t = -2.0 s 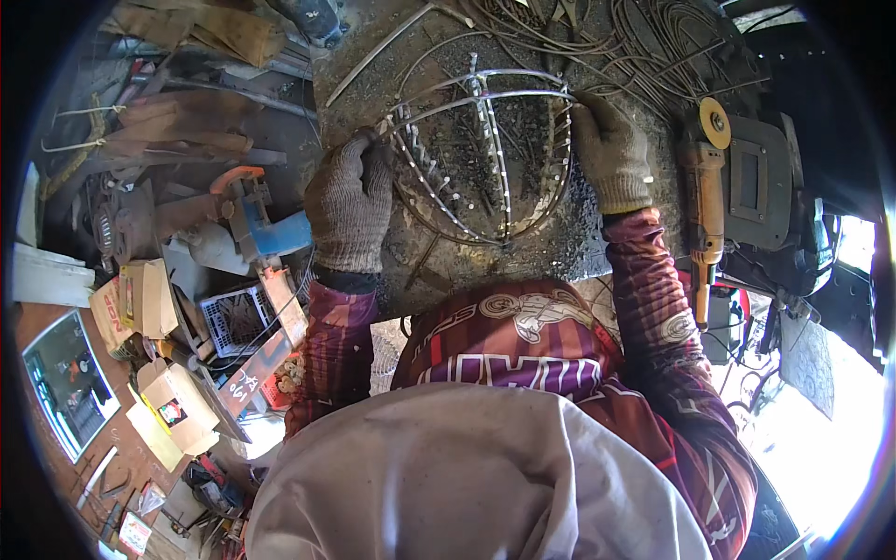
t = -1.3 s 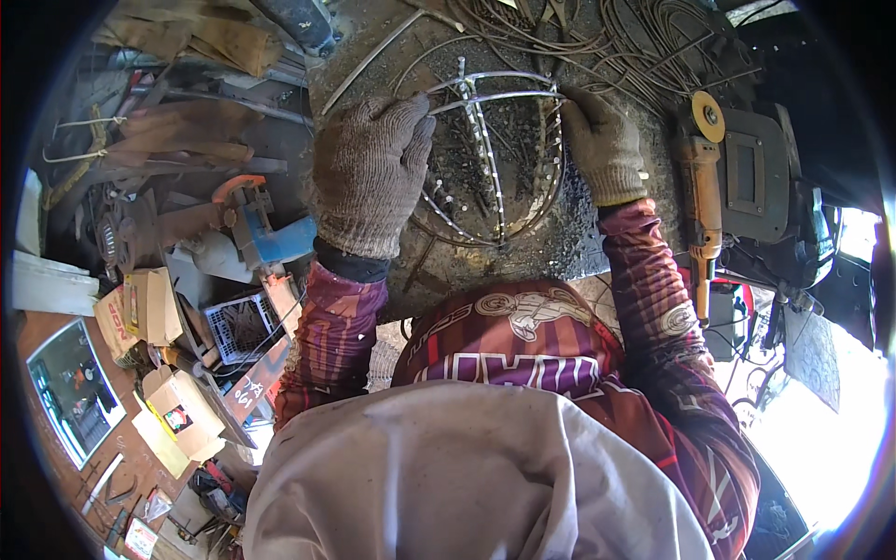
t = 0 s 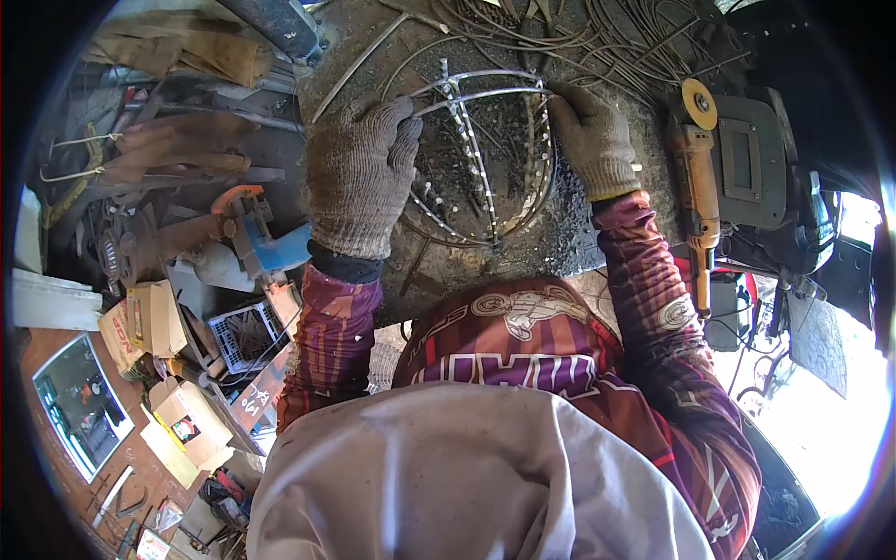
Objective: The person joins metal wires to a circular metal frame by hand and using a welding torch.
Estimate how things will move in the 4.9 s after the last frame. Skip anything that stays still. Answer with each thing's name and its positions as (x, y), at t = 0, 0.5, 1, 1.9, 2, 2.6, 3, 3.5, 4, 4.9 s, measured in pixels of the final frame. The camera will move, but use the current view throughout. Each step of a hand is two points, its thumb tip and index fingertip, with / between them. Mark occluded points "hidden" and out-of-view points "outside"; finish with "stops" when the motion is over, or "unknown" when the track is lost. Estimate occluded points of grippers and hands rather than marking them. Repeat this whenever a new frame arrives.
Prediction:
curved metal wire: (455, 99) (455, 100) (453, 100) (455, 99) (455, 98) (470, 87) (508, 33) (501, 131) (485, 171) (258, 263)
left hand: (418, 121)/(407, 103) (416, 120)/(408, 104) (417, 119)/(407, 105) (413, 123)/(404, 104) (412, 124)/(404, 104) (412, 111)/(405, 95) (399, 109)/(392, 112) (426, 169)/(433, 160) (419, 243)/(428, 213) (286, 353)/(300, 317)
right hand: (551, 97)/(551, 89) (552, 99)/(552, 88) (551, 100)/(552, 88) (649, 166)/(658, 143) (661, 178)/(672, 155) (629, 184)/(634, 160) (662, 153)/(661, 116) (733, 162)/(716, 111) (700, 184)/(704, 117) (308, 96)/(310, 83)

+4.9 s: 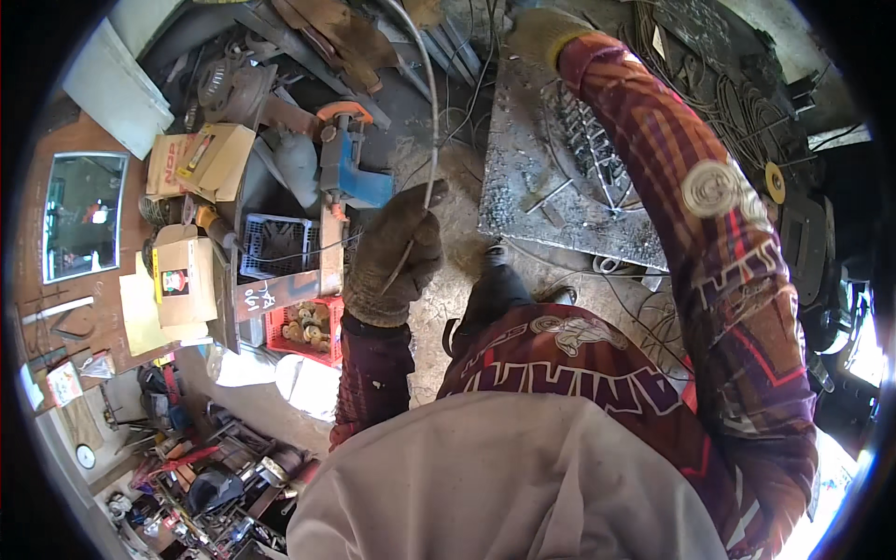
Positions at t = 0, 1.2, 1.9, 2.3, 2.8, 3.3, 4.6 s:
curved metal wire: (435, 112) (509, 150) (517, 167) (514, 168) (520, 168) (521, 170) (524, 184)
T-shaped metal chipping hammer: hidden (641, 135) (551, 231) (551, 235) (557, 248) (548, 232) (547, 254)
left hand: (404, 204)/(430, 186) (465, 208)/(472, 211) (490, 215)/(494, 218) (487, 215)/(491, 220) (488, 215)/(489, 222) (488, 216)/(488, 219) (478, 202)/(485, 212)
right hand: (505, 45)/(507, 39) (609, 178)/(592, 162) (553, 271)/(555, 262) (552, 269)/(555, 260) (551, 271)/(556, 260) (555, 273)/(558, 265) (561, 283)/(567, 264)

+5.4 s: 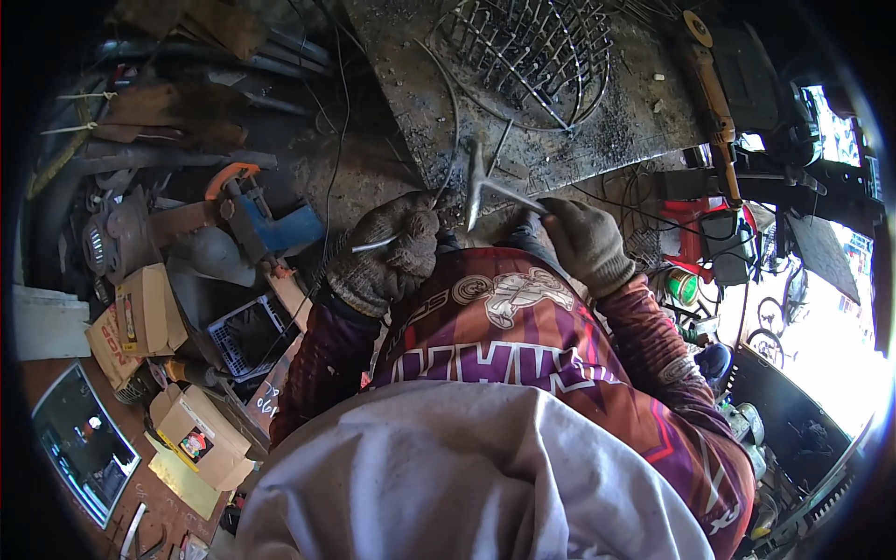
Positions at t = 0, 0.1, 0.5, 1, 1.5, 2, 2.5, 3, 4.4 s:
curved metal wire: (456, 147) (457, 146) (455, 146) (342, 76) (356, 72) (423, 74) (594, 59) (632, 79) (522, 10)
T-shaped metal chipping hammer: (510, 195) (524, 208) (537, 176) (415, 32) outside (394, 10) stops
left hand: (412, 196)/(421, 207) (412, 196)/(419, 207) (408, 196)/(428, 206) (327, 224)/(357, 192) (313, 241)/(358, 216) (381, 170)/(388, 150) (514, 82)/(531, 46) (594, 89)/(595, 53) (446, 37)/(447, 6)
right hand: (551, 224)/(546, 206) (556, 230)/(547, 211) (555, 205)/(548, 188) (424, 75)/(432, 42) (375, 36)/(407, 27) (645, 60)/(545, 72) (676, 106)/(650, 100) (672, 86)/(668, 71) (595, 23)/(582, 14)

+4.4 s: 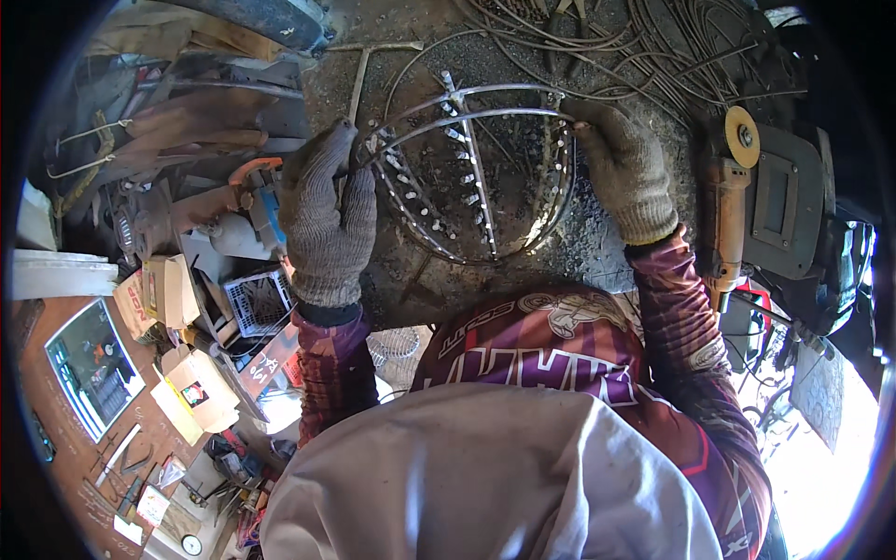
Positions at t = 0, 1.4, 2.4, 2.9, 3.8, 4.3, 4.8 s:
left hand: (364, 166)/(359, 133) (414, 142)/(407, 118) (402, 142)/(400, 115) (414, 140)/(405, 118) stops
right hand: (580, 122)/(568, 104) (581, 123)/(572, 103) (681, 119)/(665, 99) (613, 133)/(609, 111) (583, 123)/(574, 103) (586, 127)/(580, 104) (599, 130)/(596, 109)

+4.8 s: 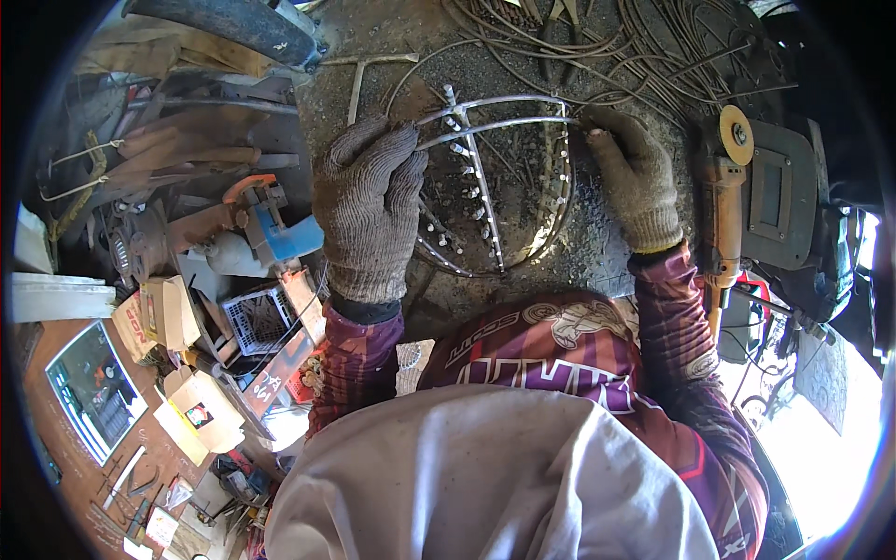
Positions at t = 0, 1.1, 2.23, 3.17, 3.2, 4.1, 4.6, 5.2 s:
curved metal wire: (473, 129) (484, 98) (455, 98) (476, 108) (482, 105) (488, 117) (482, 128) (476, 129)
welding torch (electrode holder): hidden (818, 334) (799, 291) (781, 422) (780, 422) (758, 91) (658, 67) (630, 67)
left hand: (414, 157)/(408, 131) (372, 139)/(368, 112) (384, 142)/(374, 118) (413, 140)/(407, 120) (411, 141)/(405, 120) (429, 147)/(424, 124) (421, 155)/(417, 134) (416, 153)/(418, 133)
right hand: (597, 137)/(593, 115) (787, 354)/(793, 352) (782, 284)/(783, 265) (757, 420)/(765, 423) (759, 417)/(766, 419) (742, 160)/(763, 114) (708, 175)/(709, 75) (686, 170)/(676, 67)

